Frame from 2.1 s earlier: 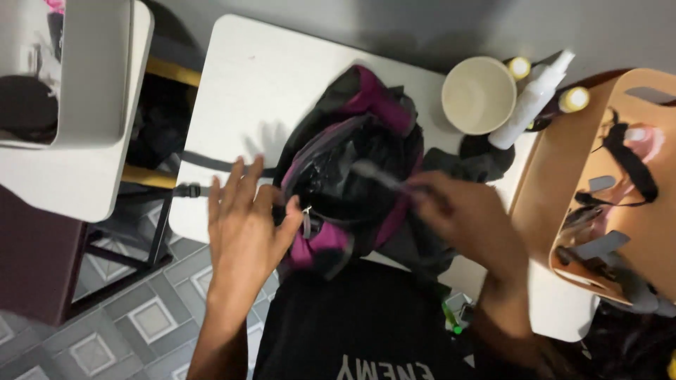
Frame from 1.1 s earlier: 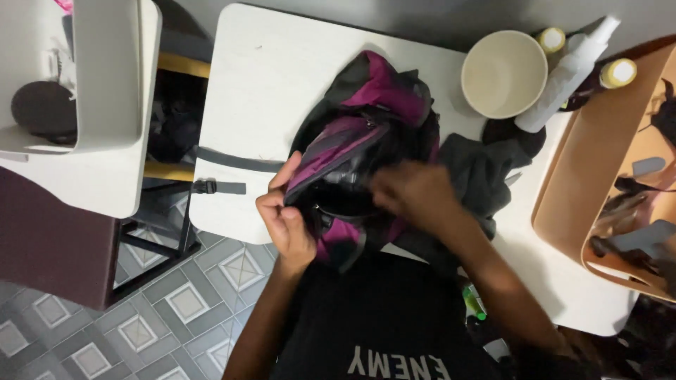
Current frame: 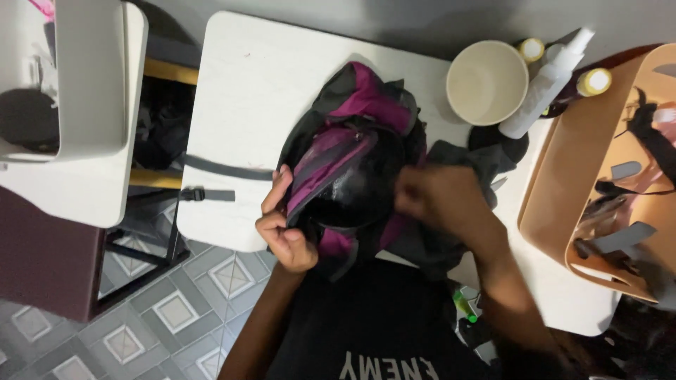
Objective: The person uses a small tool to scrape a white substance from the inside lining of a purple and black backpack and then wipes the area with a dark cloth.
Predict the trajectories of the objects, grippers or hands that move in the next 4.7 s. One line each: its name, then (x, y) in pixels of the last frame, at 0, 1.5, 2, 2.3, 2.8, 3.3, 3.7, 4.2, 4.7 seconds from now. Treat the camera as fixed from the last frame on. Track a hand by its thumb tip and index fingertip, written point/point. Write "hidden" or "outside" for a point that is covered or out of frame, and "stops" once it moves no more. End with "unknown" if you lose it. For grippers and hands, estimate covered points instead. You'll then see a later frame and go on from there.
purple and black backpack: (349, 171) (328, 183) (316, 185) (318, 187) (322, 180) (321, 182) (329, 175) (341, 168) (343, 177)
toothbrush: (391, 188) (505, 118) (404, 212) (413, 206) (409, 198) (409, 191) (372, 229) (401, 225) (417, 202)
left hand: (291, 239)/(289, 224) (302, 231)/(295, 222) (308, 233)/(297, 221) (309, 235)/(299, 221) (308, 234)/(300, 221) (305, 231)/(296, 221) (301, 227)/(298, 225) (296, 233)/(295, 230) (302, 233)/(299, 231)
right hand: (393, 202)/(406, 192) (512, 139)/(509, 126) (426, 220)/(435, 217) (427, 211)/(435, 205) (425, 206)/(426, 195) (424, 198)/(429, 194) (387, 236)/(385, 229) (413, 233)/(423, 225) (436, 221)/(439, 207)

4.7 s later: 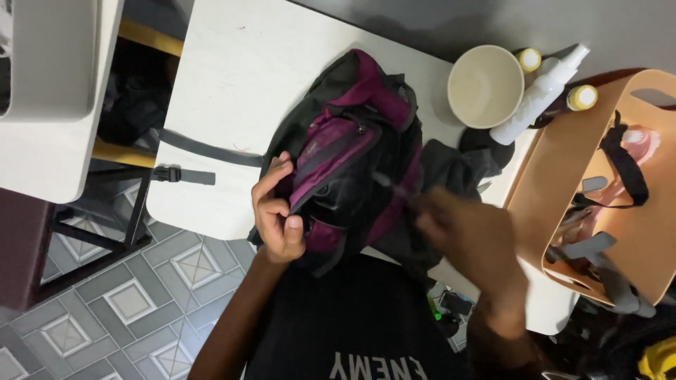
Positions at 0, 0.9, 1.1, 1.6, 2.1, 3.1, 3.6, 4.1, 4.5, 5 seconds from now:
purple and black backpack: (342, 163) (346, 168) (349, 162) (354, 161) (351, 162) (361, 171) (370, 174) (367, 168) (360, 164) (357, 166)
toothbrush: (410, 196) (424, 194) (341, 232) (374, 227) (395, 202) (403, 166) (381, 147) (386, 160) (364, 209) (395, 208)
left hand: (295, 219)/(290, 216) (273, 205)/(269, 208) (296, 214)/(288, 221) (296, 225)/(287, 228) (296, 226)/(289, 229) (333, 188)/(305, 199) (308, 187)/(289, 215) (308, 210)/(285, 234) (323, 231)/(295, 246) (326, 233)/(297, 250)
right hand: (427, 216)/(431, 202) (447, 206)/(440, 185) (361, 246)/(353, 234) (388, 233)/(386, 231) (393, 229)/(402, 228) (408, 193)/(401, 180) (383, 176)/(377, 163) (386, 195)/(392, 186) (374, 225)/(370, 211) (406, 222)/(410, 212)

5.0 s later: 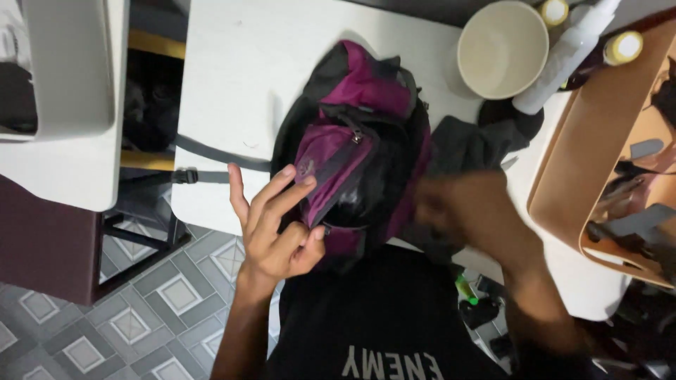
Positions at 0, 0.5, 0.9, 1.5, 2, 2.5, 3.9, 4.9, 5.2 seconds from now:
purple and black backpack: (353, 154) (353, 164) (368, 168) (368, 170) (362, 165) (350, 161) (344, 153) stops
toothbrush: (407, 194) (403, 128) (425, 165) (397, 117) (394, 116) (403, 166) (343, 147) (342, 181) (355, 222)
left hand: (324, 227)/(300, 245) (355, 147)/(363, 124) (346, 118)/(337, 102) (330, 118)/(320, 114) (323, 106)/(326, 104) (298, 83)/(290, 93) (257, 180)/(266, 181) (255, 175)/(272, 165) (252, 178)/(264, 181)
right hand: (419, 207)/(423, 196) (414, 157)/(415, 143) (430, 177)/(435, 168) (403, 145)/(408, 142) (402, 131)/(406, 131) (402, 169)/(413, 172) (348, 196)/(355, 192) (360, 203)/(363, 198) (368, 231)/(374, 226)

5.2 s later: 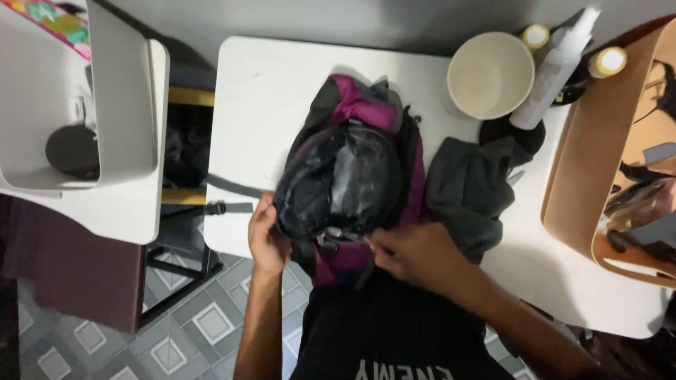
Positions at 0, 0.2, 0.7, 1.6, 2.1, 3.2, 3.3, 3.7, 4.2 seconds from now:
purple and black backpack: (351, 177) (351, 180) (343, 181) (329, 182) (357, 185) (348, 198) (348, 194) (348, 197) (337, 205)
toothbrush: (365, 240) (376, 209) (396, 183) (398, 198) (393, 188) (396, 163) (390, 166) (409, 160) (416, 173)
left hand: (269, 204)/(281, 206) (281, 219)/(291, 223) (286, 229)/(293, 225) (308, 225)/(307, 234) (292, 206)/(290, 227) (288, 220)/(286, 229) (289, 219)/(288, 229) (289, 219)/(288, 231) (296, 218)/(289, 231)
right hand: (377, 248)/(384, 243) (381, 223)/(390, 217) (397, 211)/(409, 200) (422, 211)/(421, 202) (401, 204)/(407, 193) (394, 196)/(406, 184) (396, 186)/(407, 178) (397, 196)/(415, 187) (422, 194)/(427, 181)

